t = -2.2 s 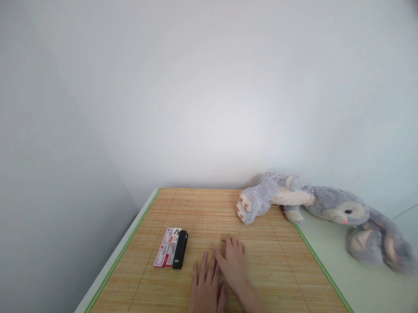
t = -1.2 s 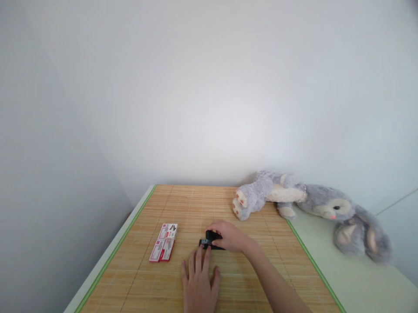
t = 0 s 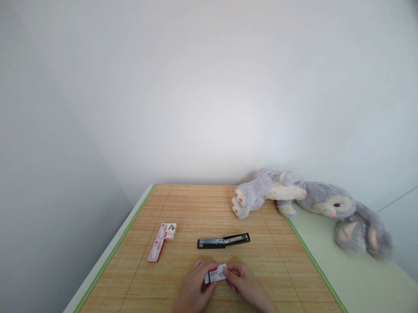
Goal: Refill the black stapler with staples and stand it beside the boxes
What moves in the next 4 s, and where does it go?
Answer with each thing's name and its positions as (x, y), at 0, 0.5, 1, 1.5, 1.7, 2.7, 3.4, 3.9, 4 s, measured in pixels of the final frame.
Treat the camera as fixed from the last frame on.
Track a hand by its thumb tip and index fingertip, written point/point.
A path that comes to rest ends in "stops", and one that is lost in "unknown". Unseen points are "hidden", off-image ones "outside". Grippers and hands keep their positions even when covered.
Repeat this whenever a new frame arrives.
black stapler: (223, 242) (223, 242) (223, 242) (223, 242) (223, 242) (223, 242) (222, 250) stops
left hand: (214, 283)/(218, 269) (209, 279)/(211, 258) (208, 278)/(210, 257) (212, 279)/(212, 265) (212, 278)/(212, 266) (203, 253)/(202, 238) (205, 261)/(206, 250) stops
right hand: (223, 266)/(225, 279) (229, 263)/(228, 264) (216, 271)/(214, 271) (222, 268)/(219, 270) (225, 271)/(222, 272) (226, 270)/(222, 267) (217, 254)/(215, 249) (223, 258)/(218, 248) (242, 254)/(234, 237)

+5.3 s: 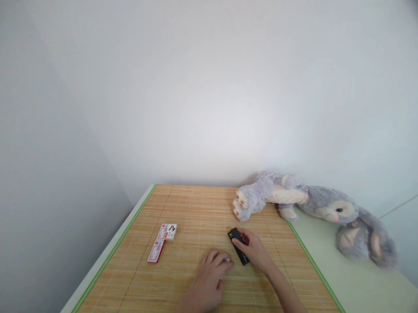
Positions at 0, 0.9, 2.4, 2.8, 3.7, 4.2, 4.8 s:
black stapler: (238, 246) (227, 244) (228, 244) (229, 244) (228, 249) stops
red and white staple box with grey picture: (227, 260) (219, 248) (220, 248) (220, 248) hidden hidden hidden
red and white staple box: (155, 251) (155, 251) (214, 246) (212, 249) (220, 255) (220, 255) hidden
red and white staple box: (163, 231) (163, 231) (163, 231) (163, 231) (163, 231) (155, 242) (220, 253)
left hand: (217, 284)/(236, 263) (216, 261)/(220, 233) (219, 248)/(213, 235) (209, 264)/(210, 240) (192, 247)/(193, 230) (163, 250)/(163, 232) (205, 248)/(205, 229)
right hand: (235, 240)/(235, 236) (229, 241)/(225, 240) (235, 242)/(231, 235) (236, 242)/(231, 236) (233, 249)/(229, 243) stops

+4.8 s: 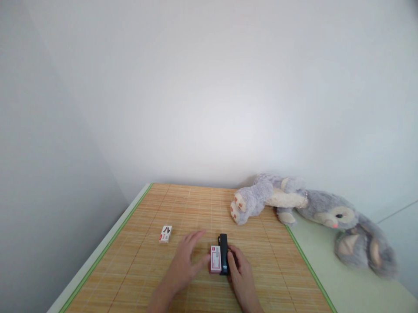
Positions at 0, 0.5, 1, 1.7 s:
black stapler: (224, 254) (223, 252) (224, 253) (261, 249)
red and white staple box: (215, 258) (215, 258) (215, 259) (256, 255)
small white box with stapler picture: (166, 234) (207, 233) (215, 238) (248, 238)
left hand: (200, 252)/(201, 232) (204, 229)/(203, 226) (210, 245)/(210, 232) (253, 250)/(245, 236)
right hand: (230, 253)/(225, 246) (229, 253)/(225, 245) (219, 276)/(227, 248) (263, 274)/(263, 247)

